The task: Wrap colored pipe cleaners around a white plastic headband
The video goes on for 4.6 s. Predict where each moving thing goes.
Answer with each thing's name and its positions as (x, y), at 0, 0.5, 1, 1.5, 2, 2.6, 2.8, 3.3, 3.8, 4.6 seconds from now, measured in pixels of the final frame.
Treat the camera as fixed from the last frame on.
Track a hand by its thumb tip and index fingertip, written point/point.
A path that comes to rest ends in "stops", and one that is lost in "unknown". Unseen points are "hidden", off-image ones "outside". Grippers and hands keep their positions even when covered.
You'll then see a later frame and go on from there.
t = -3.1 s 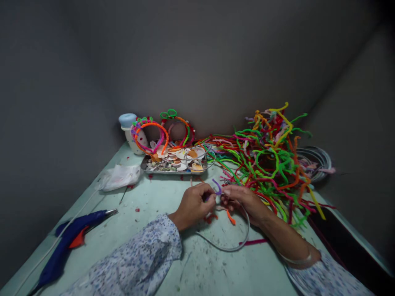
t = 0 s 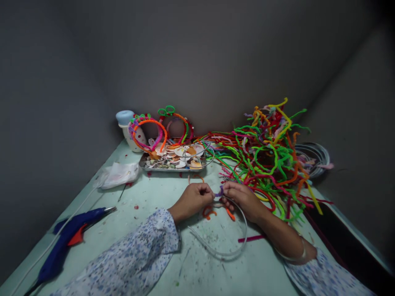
white plastic headband: (246, 228) (245, 231) (245, 231) (243, 229) (246, 213) (250, 216) (250, 216) (250, 216) (247, 213) (244, 212)
purple pipe cleaner: (220, 193) (221, 198) (222, 202) (220, 204) (217, 190) (216, 189) (216, 189) (216, 191) (216, 192) (215, 194)
left hand: (211, 198)/(213, 201) (213, 201)/(214, 203) (213, 199)/(213, 203) (213, 199)/(212, 203) (211, 189)/(211, 194) (213, 190)/(211, 195) (213, 191)/(212, 196) (212, 192)/(212, 197) stops
right hand: (224, 192)/(223, 194) (221, 195)/(222, 198) (218, 196)/(221, 199) (219, 197)/(219, 199) (225, 183)/(220, 187) (218, 192)/(216, 188) (219, 192)/(216, 189) (220, 193)/(217, 191) (221, 195)/(217, 192) (221, 196)/(215, 195)

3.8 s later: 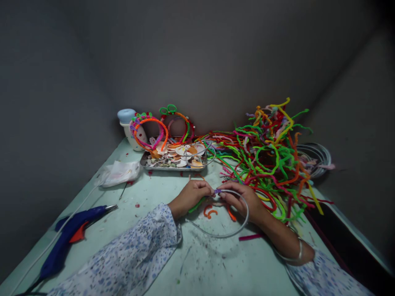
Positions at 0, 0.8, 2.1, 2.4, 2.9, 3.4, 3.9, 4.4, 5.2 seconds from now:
white plastic headband: (248, 212) (244, 211) (240, 215) (240, 214) (238, 215) (238, 215) (238, 217) stops
purple pipe cleaner: (217, 191) (216, 193) (213, 185) (214, 184) (213, 180) (214, 180) (214, 181) (213, 181) (213, 185)
left hand: (213, 192)/(214, 196) (211, 194)/(212, 198) (214, 185)/(213, 192) stops
right hand: (221, 194)/(217, 191) (221, 195)/(216, 194) (228, 187)/(225, 190) (227, 188)/(224, 190) (225, 187)/(223, 191) stops

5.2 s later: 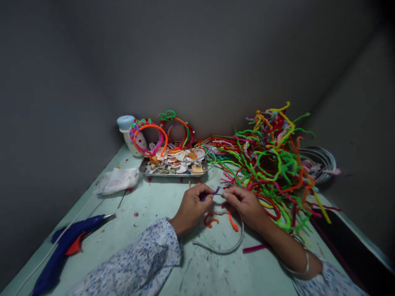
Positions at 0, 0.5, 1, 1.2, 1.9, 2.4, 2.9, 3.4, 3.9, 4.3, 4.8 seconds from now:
purple pipe cleaner: (215, 192) (214, 192) (216, 194) (216, 195) (215, 196) (217, 197) (217, 199) (217, 201) (216, 202) (211, 199) (208, 199)

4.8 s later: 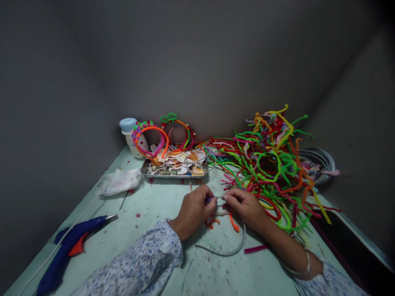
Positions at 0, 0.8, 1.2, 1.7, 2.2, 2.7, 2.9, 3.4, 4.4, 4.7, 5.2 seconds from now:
purple pipe cleaner: (209, 200) (210, 200) (210, 200) (210, 200) (211, 197) (211, 199) (211, 198) (213, 197) (216, 192) stops
left hand: (214, 199)/(213, 201) (213, 201)/(213, 202) (213, 201)/(212, 201) (213, 200)/(212, 201) (214, 188)/(215, 203) (214, 192)/(216, 201) (215, 193)/(216, 201) (216, 194)/(216, 199) stops

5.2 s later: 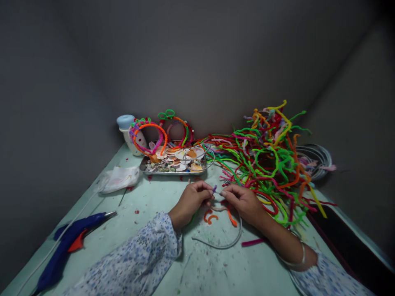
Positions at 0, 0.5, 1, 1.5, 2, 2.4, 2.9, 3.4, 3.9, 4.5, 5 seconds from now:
purple pipe cleaner: (215, 189) (215, 189) (215, 191) (216, 191) (214, 191) (214, 194) (216, 196) (216, 198) (216, 198) (214, 200) (208, 197)
left hand: (214, 193)/(213, 192) (215, 194)/(215, 191) (214, 195)/(216, 194) (212, 195)/(215, 194) (213, 189)/(215, 190) (214, 190)/(212, 199) stops

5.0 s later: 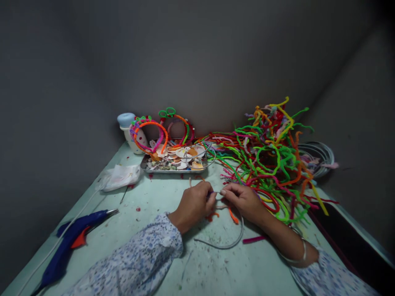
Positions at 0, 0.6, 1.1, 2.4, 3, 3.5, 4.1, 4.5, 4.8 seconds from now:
purple pipe cleaner: (209, 195) (210, 195) (212, 193) (208, 194) (209, 194) (210, 194) (212, 191) stops

